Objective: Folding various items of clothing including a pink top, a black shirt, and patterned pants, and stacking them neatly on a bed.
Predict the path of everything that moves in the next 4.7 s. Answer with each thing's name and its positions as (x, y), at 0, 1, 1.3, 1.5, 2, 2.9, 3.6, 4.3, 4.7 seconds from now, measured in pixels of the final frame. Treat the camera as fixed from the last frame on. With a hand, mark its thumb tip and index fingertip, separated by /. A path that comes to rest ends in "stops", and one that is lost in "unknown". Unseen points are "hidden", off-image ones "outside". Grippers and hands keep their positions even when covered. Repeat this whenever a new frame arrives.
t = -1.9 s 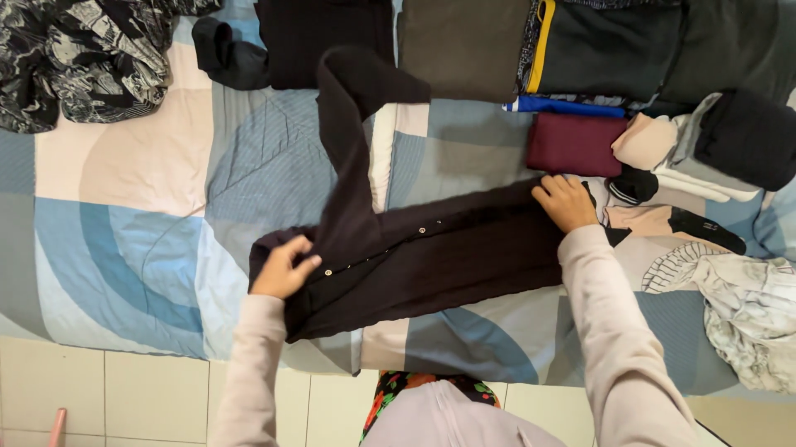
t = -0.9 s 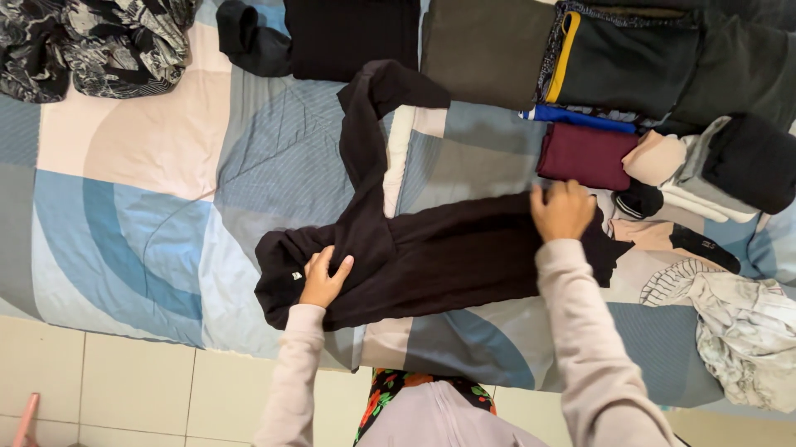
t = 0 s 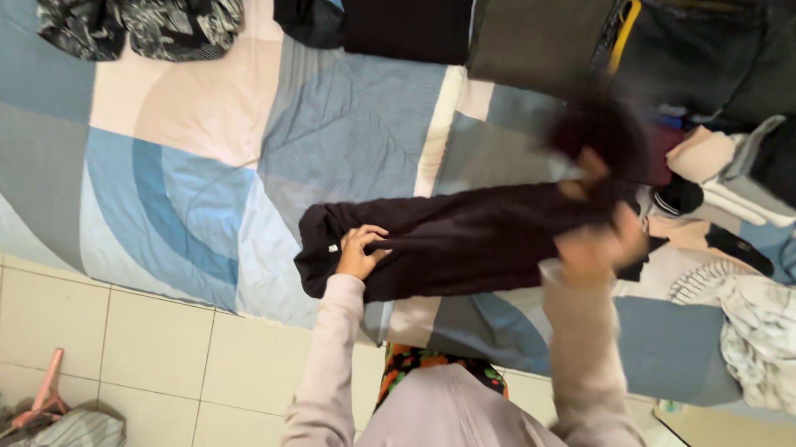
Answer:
black long-sleeved shirt: (454, 242) (489, 253) (476, 249) (479, 248) (474, 246) (470, 247) (432, 265) (451, 252) (382, 248)
left hand: (390, 253)/(386, 243) (368, 262)/(369, 254) (372, 257)/(369, 253) (372, 256)/(370, 252) (367, 258)/(364, 257) (395, 241)/(383, 236) (513, 245)/(490, 207) (505, 264)/(483, 245) (451, 277)/(440, 274)
right hand: (621, 209)/(599, 170) (672, 296)/(688, 278) (639, 269)/(667, 248) (649, 265)/(676, 249) (564, 217)/(558, 213) (556, 215)/(578, 210) (576, 218)/(620, 223) (529, 247)/(528, 216) (392, 261)/(397, 231)

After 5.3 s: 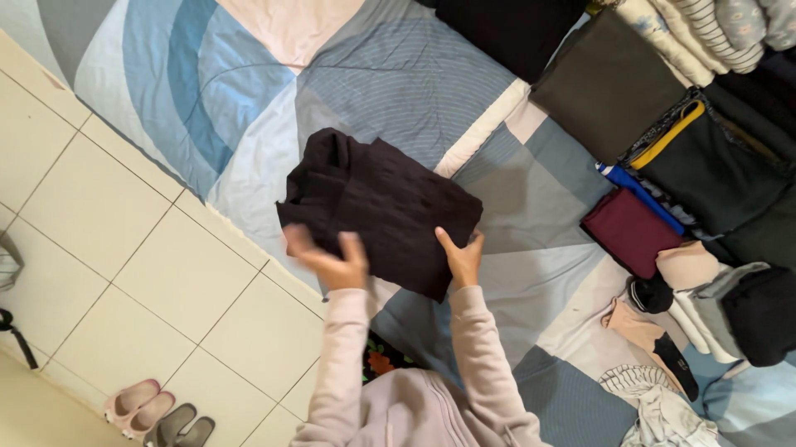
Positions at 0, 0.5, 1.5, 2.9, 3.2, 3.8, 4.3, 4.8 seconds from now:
black long-sleeved shirt: (383, 214) (436, 246) (387, 223) hidden outside outside stops
black-and-white patterned pants: outside outside outside outside outside outside outside (451, 17)
left hand: (356, 234)/(319, 225) (430, 264)/(435, 238) (360, 245)/(365, 251) (424, 111)/(378, 62) (411, 104)/(378, 74) (435, 117)/(382, 62) (435, 119)/(378, 69) outside
right hand: (441, 230)/(467, 225) (483, 265)/(519, 257) (412, 193)/(428, 191) outside outside outside outside (437, 47)/(457, 13)

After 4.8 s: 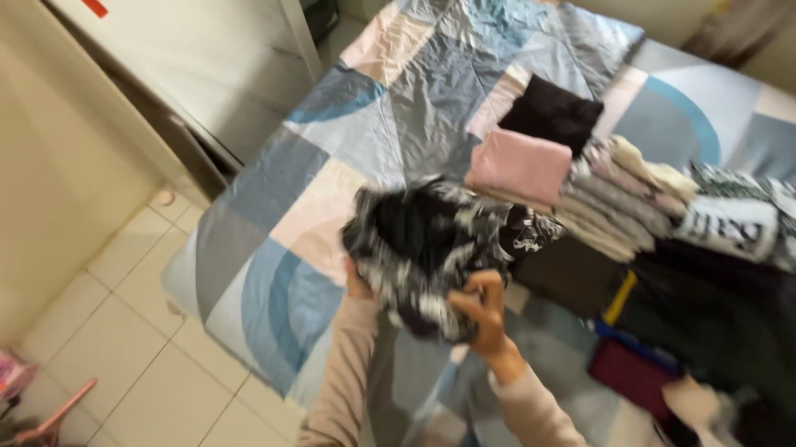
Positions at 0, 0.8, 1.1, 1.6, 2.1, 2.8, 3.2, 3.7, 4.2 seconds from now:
black-and-white patterned pants: (429, 255) (479, 379) (490, 376) (536, 429) outside outside outside outside outside
left hand: (347, 260)/(381, 237) (464, 357)/(481, 358) (452, 350)/(468, 350) (559, 411)/(560, 396) outside/(596, 410) (794, 200)/(794, 134) (643, 388)/(639, 347) (767, 404)/(740, 337) (779, 386)/outside
right hand: (440, 311)/(449, 295) (508, 443)/(527, 403) (506, 434)/(529, 409) (536, 443)/(546, 414) outside/(667, 429) outside outside (759, 417)/outside outside

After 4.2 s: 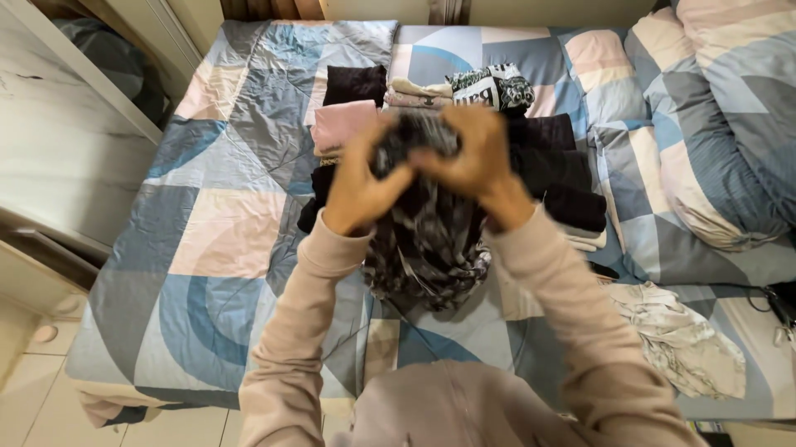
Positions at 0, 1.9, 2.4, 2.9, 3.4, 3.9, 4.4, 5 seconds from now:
black-and-white patterned pants: (423, 223) (390, 132) (279, 172) (266, 187) (343, 316) (355, 315) (356, 325) (358, 315)
left hand: (409, 166)/(392, 124) (193, 257)/(187, 240) (71, 263)/(52, 246) outside/(1, 312) (236, 427)/(247, 410) (208, 388)/(223, 366) (206, 345)/(210, 341) (264, 286)/(275, 260)

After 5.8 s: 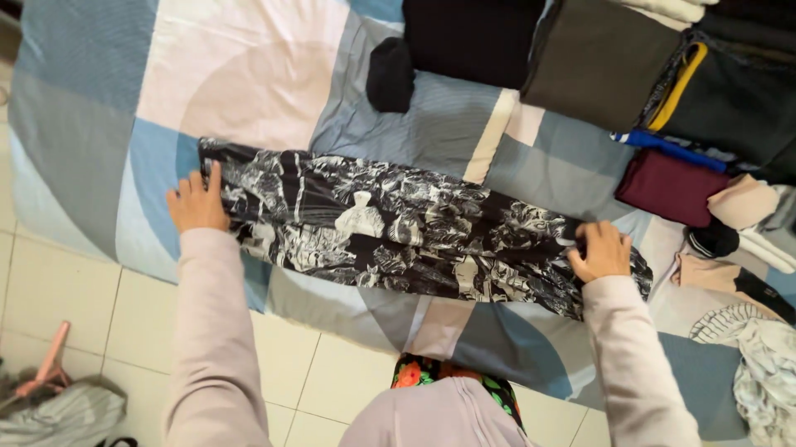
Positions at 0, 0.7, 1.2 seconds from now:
left hand: (221, 210)/(219, 158) (282, 223)/(285, 218) (253, 244)/(242, 211)
right hand: (571, 251)/(580, 233) (523, 241)/(522, 238) (491, 246)/(504, 235)

